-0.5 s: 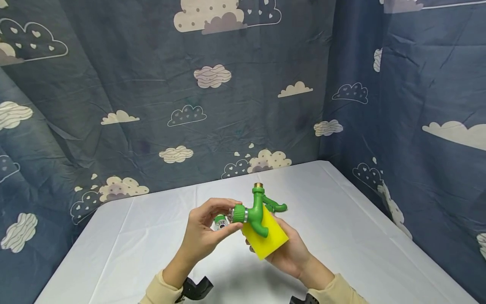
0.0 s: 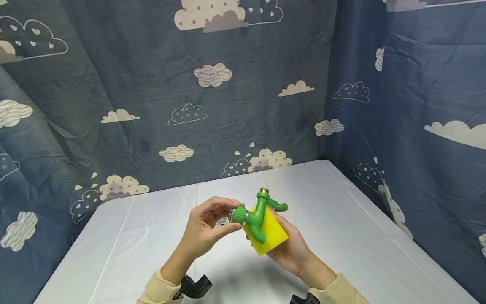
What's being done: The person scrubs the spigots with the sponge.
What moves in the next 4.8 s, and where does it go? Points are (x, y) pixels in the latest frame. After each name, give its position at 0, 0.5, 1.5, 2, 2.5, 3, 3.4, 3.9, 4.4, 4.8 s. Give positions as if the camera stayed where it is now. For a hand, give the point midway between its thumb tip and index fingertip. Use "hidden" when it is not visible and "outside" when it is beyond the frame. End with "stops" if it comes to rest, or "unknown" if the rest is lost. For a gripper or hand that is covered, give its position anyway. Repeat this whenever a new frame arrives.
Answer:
green spigot: (254, 218) (237, 210) (242, 240) (246, 235) (237, 230) (242, 232) (254, 219) (255, 221) (244, 218) (241, 221)
yellow sponge: (267, 232) (266, 224) (264, 220) (272, 225) (270, 220) (260, 227) (268, 219) (272, 215) stops
left hand: (245, 215) (238, 203) (248, 221) (242, 219) (239, 216) (247, 215) (263, 214) (262, 217) (253, 218) (245, 224)
right hand: (269, 209) (272, 212) (269, 215) (277, 204) (276, 209) (267, 221) (273, 216) (279, 210) (274, 217) (275, 213)

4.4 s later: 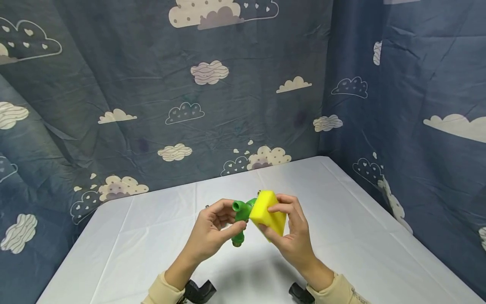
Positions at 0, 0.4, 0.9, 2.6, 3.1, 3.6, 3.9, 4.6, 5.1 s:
green spigot: (242, 216) (239, 219) (239, 214) (230, 216) (230, 213) (224, 207) (226, 207) (238, 207) (252, 218)
yellow sponge: (268, 215) (270, 212) (277, 224) (267, 231) (266, 229) (264, 228) (263, 227) (259, 224) (266, 218)
left hand: (252, 216) (243, 223) (246, 212) (239, 203) (237, 207) (231, 192) (234, 196) (240, 202) (243, 212)
right hand: (273, 214) (273, 211) (278, 204) (271, 212) unknown

